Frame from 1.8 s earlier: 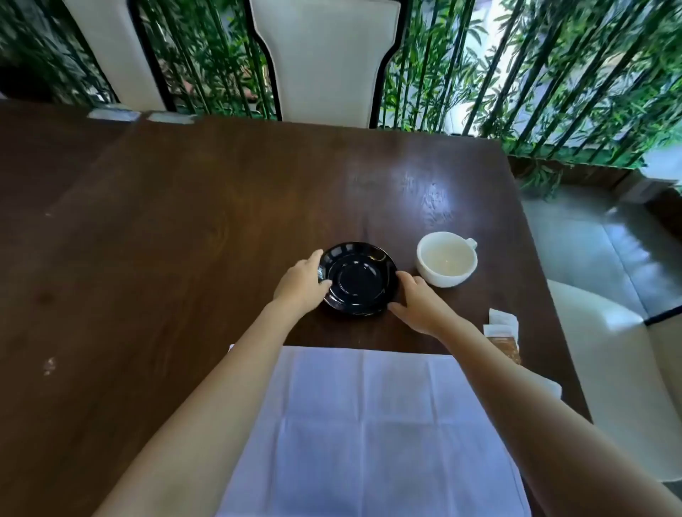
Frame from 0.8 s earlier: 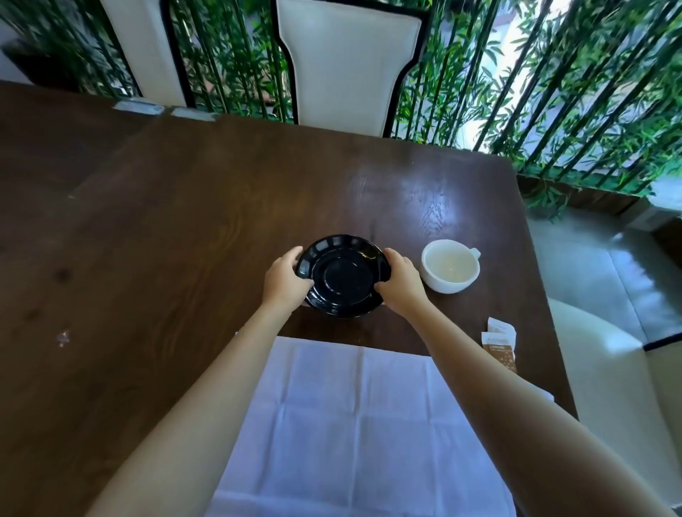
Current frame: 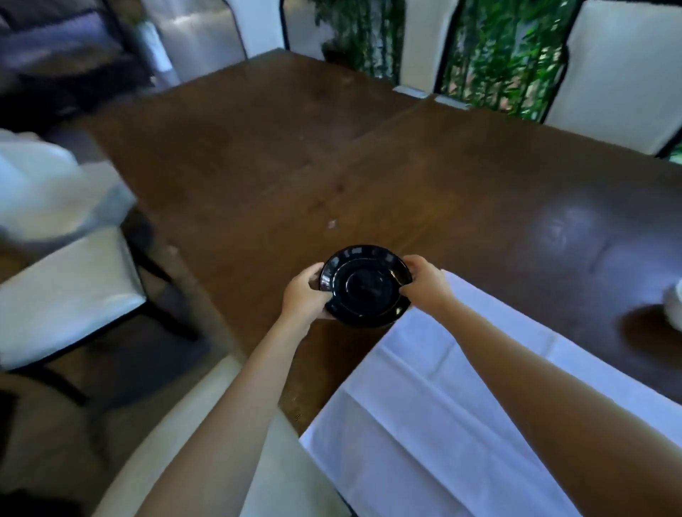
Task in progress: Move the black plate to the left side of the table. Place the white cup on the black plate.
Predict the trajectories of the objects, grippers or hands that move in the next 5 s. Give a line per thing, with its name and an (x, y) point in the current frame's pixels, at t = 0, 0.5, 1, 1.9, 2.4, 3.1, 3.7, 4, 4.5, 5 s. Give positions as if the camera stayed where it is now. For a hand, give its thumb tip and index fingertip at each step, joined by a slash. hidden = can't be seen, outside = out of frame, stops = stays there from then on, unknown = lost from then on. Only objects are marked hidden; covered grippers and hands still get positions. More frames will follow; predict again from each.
black plate: (364, 286) (311, 331) (308, 330) (304, 345) stops
white cup: (675, 305) (675, 305) (675, 305) (675, 305) (675, 305) (675, 305) outside outside outside outside
left hand: (334, 294)/(329, 262) (280, 344)/(280, 312) (280, 340)/(283, 312) (399, 439)/(415, 413) outside/(478, 506) (662, 397)/(671, 369) outside/(671, 269) outside outside outside
right hand: (407, 290)/(397, 266) (357, 328)/(342, 302) (353, 328)/(343, 297) (475, 421)/(468, 397) outside outside outside outside outside outside

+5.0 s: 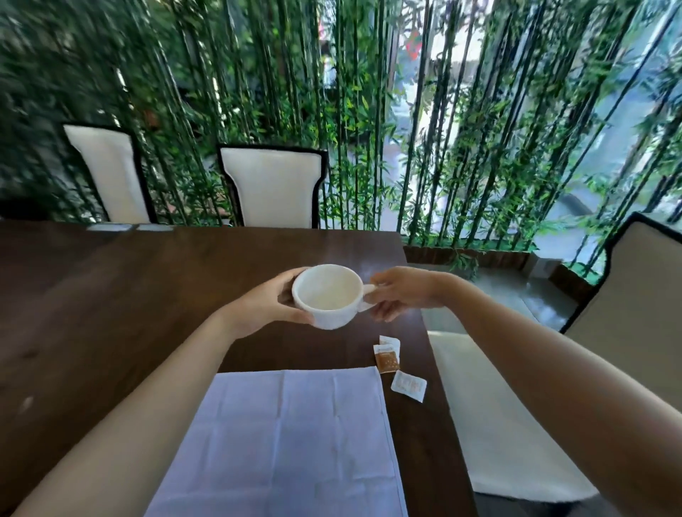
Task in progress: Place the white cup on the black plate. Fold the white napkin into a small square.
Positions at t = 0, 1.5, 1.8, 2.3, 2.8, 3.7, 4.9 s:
white cup: (328, 295) outside outside outside outside outside outside
white cloth napkin: (282, 453) (282, 453) (282, 453) (282, 453) (282, 453) (282, 453) (286, 429)
left hand: (315, 321)/(323, 274) outside outside outside outside outside (194, 385)/(200, 390)
right hand: (365, 299)/(366, 301) outside outside outside outside outside (353, 385)/(360, 400)

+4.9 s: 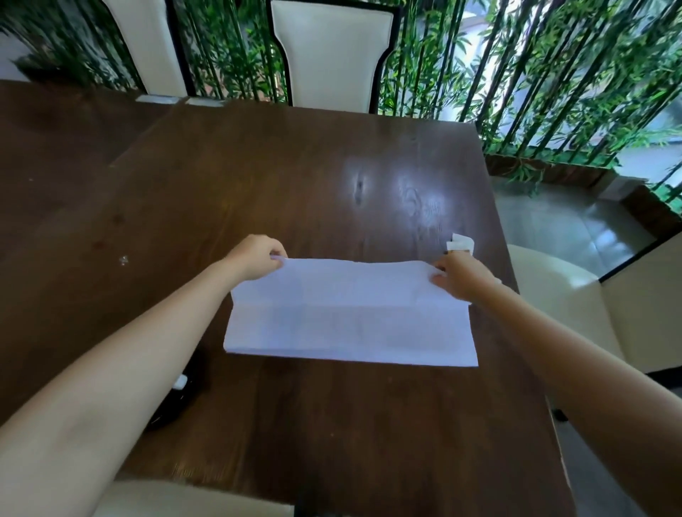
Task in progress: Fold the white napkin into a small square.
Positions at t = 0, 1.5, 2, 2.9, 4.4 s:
white cloth napkin: (351, 309) (351, 317) (350, 318) (354, 306) (358, 333)
left hand: (280, 257)/(284, 263) (279, 255)/(277, 258) (274, 259)/(277, 254) (253, 256)/(256, 257) (292, 319)/(282, 295)
right hand: (436, 274)/(443, 288) (448, 267)/(447, 267) (445, 268)/(443, 262) (457, 266)/(462, 266) (312, 320)/(318, 294)

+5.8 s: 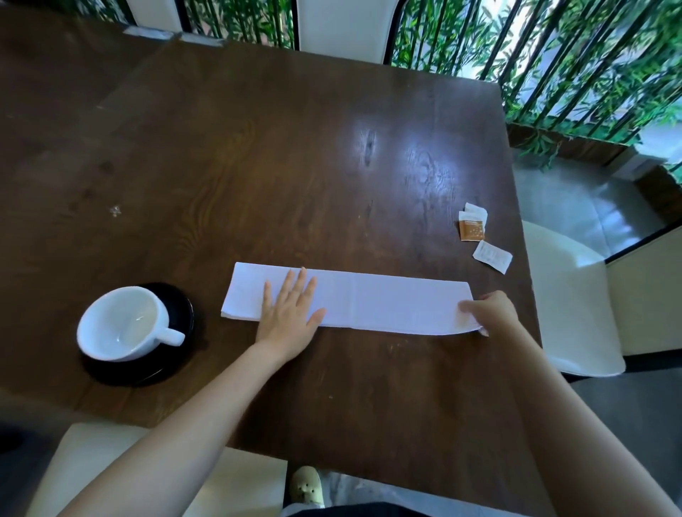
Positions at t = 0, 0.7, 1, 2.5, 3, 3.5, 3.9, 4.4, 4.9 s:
white cloth napkin: (353, 301) (302, 287) (295, 296) (325, 298) (325, 298) (325, 299) (324, 298) (316, 295) (310, 294)
left hand: (322, 305)/(311, 272) (251, 227)/(289, 233) (239, 280)/(244, 263) (274, 293)/(251, 273) (271, 288)/(261, 273) (271, 290)/(259, 287) (272, 294)/(267, 288) (256, 284)/(258, 281) (248, 286)/(250, 280)
right hand: (463, 309)/(475, 310) (268, 226)/(275, 253) (323, 250)/(332, 261) (367, 281)/(370, 286) (368, 279)/(374, 283) (380, 321)/(384, 288) (378, 311)/(383, 291) (370, 311)/(373, 292) (367, 308)/(369, 293)

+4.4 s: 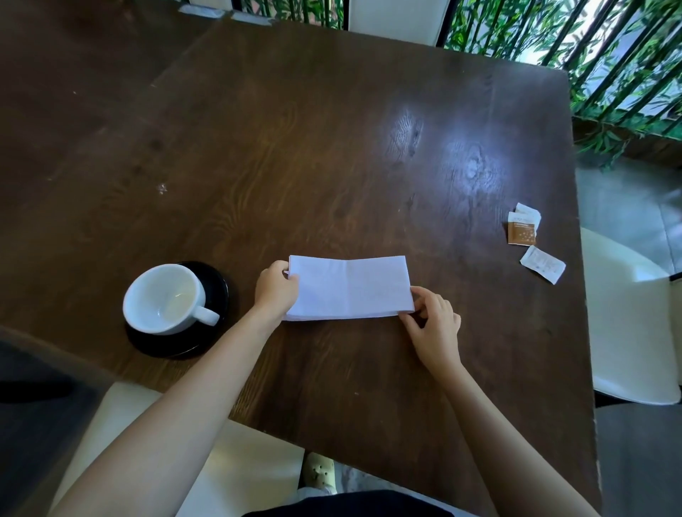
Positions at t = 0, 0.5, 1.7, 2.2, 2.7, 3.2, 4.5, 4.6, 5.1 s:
white cloth napkin: (348, 288) (342, 286) (342, 284) (340, 286) (344, 285) (344, 283) (307, 286) (307, 287) (306, 294)
left hand: (290, 272)/(291, 269) (282, 273)/(284, 266) (316, 282)/(299, 256) (316, 283)/(302, 256) (311, 280)/(300, 254) (323, 291)/(311, 261) (278, 292)/(267, 279) (278, 297)/(267, 280) (291, 304)/(279, 283)
right hand: (403, 310)/(408, 290) (400, 307)/(404, 291) (321, 278)/(324, 250) (364, 274)/(371, 245) (387, 281)/(400, 276) (391, 276)/(390, 278) (347, 271)/(349, 279) (336, 280)/(340, 287) (330, 292)/(330, 284)

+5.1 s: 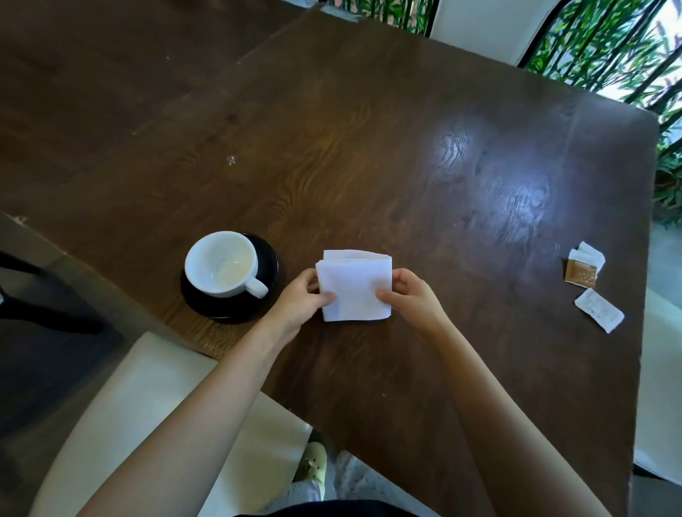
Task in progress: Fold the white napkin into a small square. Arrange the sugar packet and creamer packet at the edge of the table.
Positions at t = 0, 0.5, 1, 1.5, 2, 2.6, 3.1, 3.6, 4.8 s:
white cloth napkin: (355, 287) (347, 323) (333, 339) (345, 347) (360, 325) (360, 325) (360, 325) hidden hidden
white and brown sugar packet: (599, 310) (599, 310) (599, 310) (599, 310) (599, 310) (592, 306) (604, 289) (588, 267) (573, 270)
left hand: (336, 293)/(327, 271) (326, 331)/(323, 320) (322, 359)/(324, 356) (336, 371)/(331, 382) (450, 287)/(436, 298) (574, 294)/(577, 287) (601, 268)/(600, 284) (581, 250)/(589, 250) (583, 261)/(565, 246)
right hand: (378, 290)/(379, 282) (371, 308)/(366, 297) (361, 308)/(350, 302) (375, 315)/(369, 304) (494, 311)/(490, 305) (613, 313)/(618, 305) (605, 296)/(610, 296) (606, 280)/(605, 276) (583, 253)/(582, 255)

